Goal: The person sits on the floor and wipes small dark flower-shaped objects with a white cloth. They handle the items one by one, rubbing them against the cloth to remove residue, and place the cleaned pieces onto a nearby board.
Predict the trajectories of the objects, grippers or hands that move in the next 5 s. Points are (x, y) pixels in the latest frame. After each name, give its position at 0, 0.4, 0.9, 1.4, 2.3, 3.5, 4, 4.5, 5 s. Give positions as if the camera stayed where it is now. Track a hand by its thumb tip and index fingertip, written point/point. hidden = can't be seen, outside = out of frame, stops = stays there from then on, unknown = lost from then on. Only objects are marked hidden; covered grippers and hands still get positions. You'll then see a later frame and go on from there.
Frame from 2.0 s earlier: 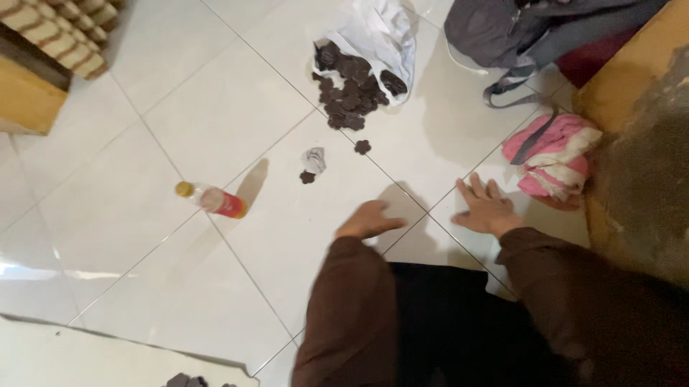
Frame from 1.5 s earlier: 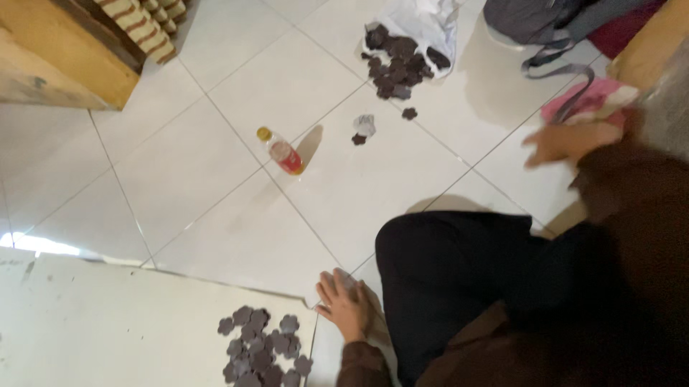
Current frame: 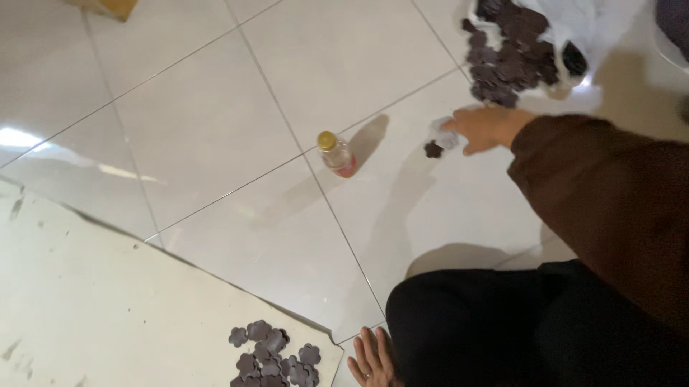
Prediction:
small crumpled white cloth: (444, 133) (477, 171) (538, 121) (503, 142) (522, 127) (432, 145) (429, 129) (428, 150) (419, 140)
left hand: (390, 336)/(375, 320) (392, 348)/(370, 320) (334, 318)/(323, 308) (428, 188)/(411, 170) (457, 196)/(433, 163) (457, 198)/(438, 166) (459, 190)/(432, 157) (466, 194)/(434, 159) (464, 193)/(434, 159)
right hand: (465, 156)/(436, 127) (473, 171)/(474, 169) (526, 120)/(511, 115) (507, 140)/(498, 138) (515, 130)/(500, 117) (438, 144)/(435, 142) (434, 130)/(435, 125) (430, 147)/(429, 145) (422, 138)/(423, 138)

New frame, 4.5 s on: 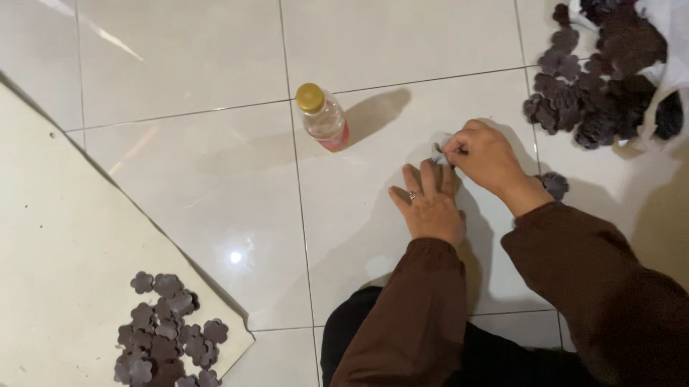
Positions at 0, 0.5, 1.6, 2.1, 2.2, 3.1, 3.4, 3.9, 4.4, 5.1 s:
small crumpled white cloth: (440, 154) (436, 137) (439, 140) (451, 141) (452, 140) (457, 137) (461, 148) (439, 150) (436, 147) (452, 147)
left hand: (460, 217)/(443, 164) (458, 215)/(443, 164) (463, 216)/(443, 164) (453, 212)/(440, 163) (457, 211)/(440, 163) (454, 214)/(440, 166) (452, 211)/(441, 163) (446, 217)/(438, 166) (447, 213)/(440, 165) (446, 208)/(441, 165)
right hand: (445, 149)/(445, 147) (441, 136)/(442, 135) (443, 139)/(448, 137) (460, 141)/(463, 137) (460, 147)/(463, 147) (462, 147)/(467, 149) (466, 154)/(468, 151) (445, 153)/(447, 151) (443, 152)/(446, 151) (465, 154)/(467, 152)

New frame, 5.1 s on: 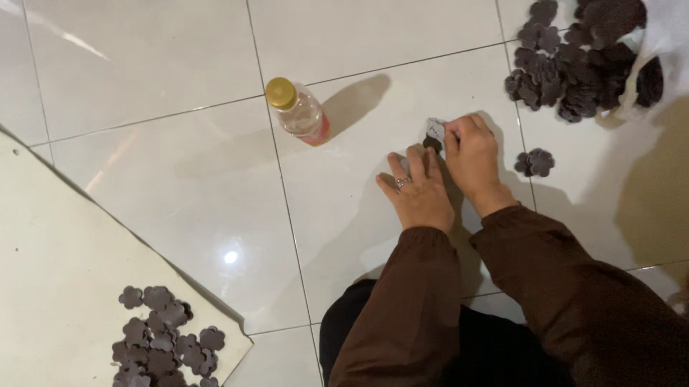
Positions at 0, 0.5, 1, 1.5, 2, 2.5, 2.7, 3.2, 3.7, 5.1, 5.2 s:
small crumpled white cloth: (436, 130) (436, 139) (446, 146) (443, 133) (441, 128) (443, 125) (437, 128) (437, 133) (448, 132) (448, 132) (442, 134)
left hand: (435, 192)/(427, 150) (437, 188)/(425, 145) (441, 198)/(425, 150) (451, 198)/(428, 149) (440, 195)/(425, 149) (450, 199)/(428, 148) (448, 198)/(427, 149) (443, 194)/(427, 146) (453, 198)/(429, 148) (441, 196)/(426, 148) (437, 196)/(427, 148)
right hand: (450, 137)/(451, 135) (447, 142)/(451, 142) (458, 142)/(459, 143) (443, 125)/(444, 116) (439, 145)/(435, 132) (445, 130)/(441, 114) (440, 132)/(443, 123) (443, 147)/(438, 133) (447, 135)/(438, 124) (446, 134)/(445, 127) (445, 139)/(445, 131)

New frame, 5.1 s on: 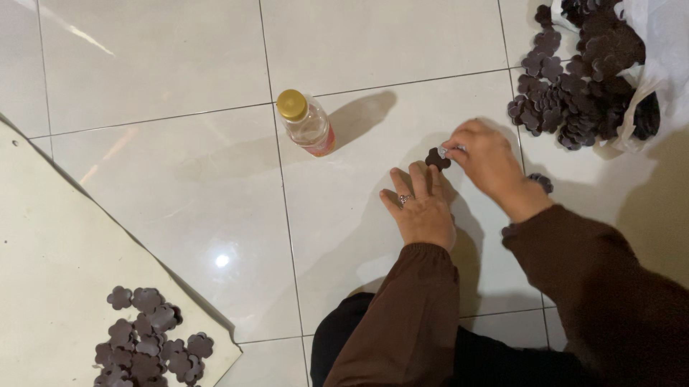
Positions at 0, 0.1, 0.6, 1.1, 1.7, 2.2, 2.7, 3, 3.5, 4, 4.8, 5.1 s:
small crumpled white cloth: (450, 151) (444, 152) (430, 156) (430, 155) (441, 156) (481, 160) (462, 139) (464, 154) (481, 179) (462, 164) (466, 181) (462, 183)
dark flower-shaped piece: (437, 159) (437, 159) (435, 163) (432, 164) (435, 158) (437, 156) (433, 153) (460, 177) (466, 189) (458, 189) stops
left hand: (439, 213)/(427, 165) (435, 213)/(428, 164) (435, 205)/(430, 164) (434, 208)/(428, 165) (435, 203)/(430, 164) (436, 199)/(426, 163) (438, 199)/(422, 158) (451, 195)/(444, 177) (451, 201)/(453, 192) (441, 214)/(451, 192) (447, 216)/(453, 184) (445, 217)/(450, 183)
right hand: (448, 152)/(447, 145) (447, 157)/(446, 149) (443, 158)/(433, 152) (435, 156)/(433, 155) (445, 156)/(446, 153) (480, 167)/(479, 156) (465, 144)/(465, 137) (469, 157)/(467, 147) (484, 181)/(485, 172) (466, 166)/(465, 163) (470, 184)/(472, 185) (466, 187)/(467, 188)

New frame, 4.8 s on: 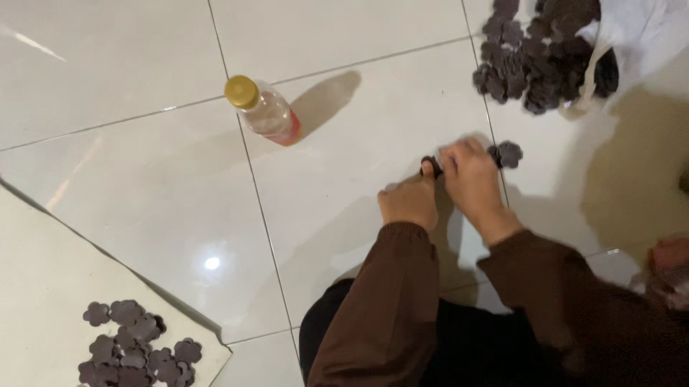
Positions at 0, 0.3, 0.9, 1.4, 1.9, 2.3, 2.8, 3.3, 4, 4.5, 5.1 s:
small crumpled white cloth: (440, 157) (437, 159) (436, 149) (429, 157) (438, 148) (439, 156) (441, 164) (438, 146) (441, 146) (466, 129) (438, 161)
dark flower-shaped piece: (432, 167) (431, 165) (434, 164) (433, 168) (432, 164) (430, 164) (433, 162) (431, 163) (431, 166) (451, 158) (433, 160)
left hand: (425, 194)/(428, 161) (424, 195)/(425, 161) (425, 188)/(426, 162) (437, 202)/(427, 161) (428, 194)/(424, 162) (434, 197)/(426, 160) (433, 189)/(427, 154) (429, 192)/(426, 164) (427, 186)/(422, 173) (440, 162)/(438, 164) (426, 190)/(424, 160)
right hand: (445, 159)/(447, 160) (441, 163)/(442, 164) (436, 147)/(441, 147) (435, 155)/(433, 152) (441, 154)/(442, 155) (444, 159)/(446, 159) (444, 162)/(446, 161) (445, 146)/(443, 147) (442, 146)/(443, 142) (470, 127)/(468, 120) (439, 164)/(439, 158)

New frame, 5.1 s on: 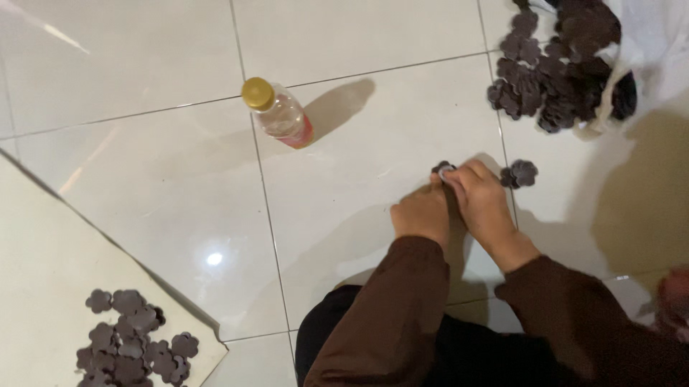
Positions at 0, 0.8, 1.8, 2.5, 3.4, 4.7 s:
small crumpled white cloth: (447, 173) (446, 166) (437, 162) (446, 168) (435, 162) (457, 171)
left hand: (433, 201)/(433, 171) (443, 224)/(439, 183) (450, 214)/(437, 179) (452, 207)/(437, 183) (446, 208)/(437, 183) (432, 188)/(427, 194)
right hand: (448, 176)/(448, 170) (446, 166)/(447, 163) (438, 160)/(439, 161) (453, 167)/(453, 165) (442, 159)/(443, 159) (459, 172)/(461, 167)

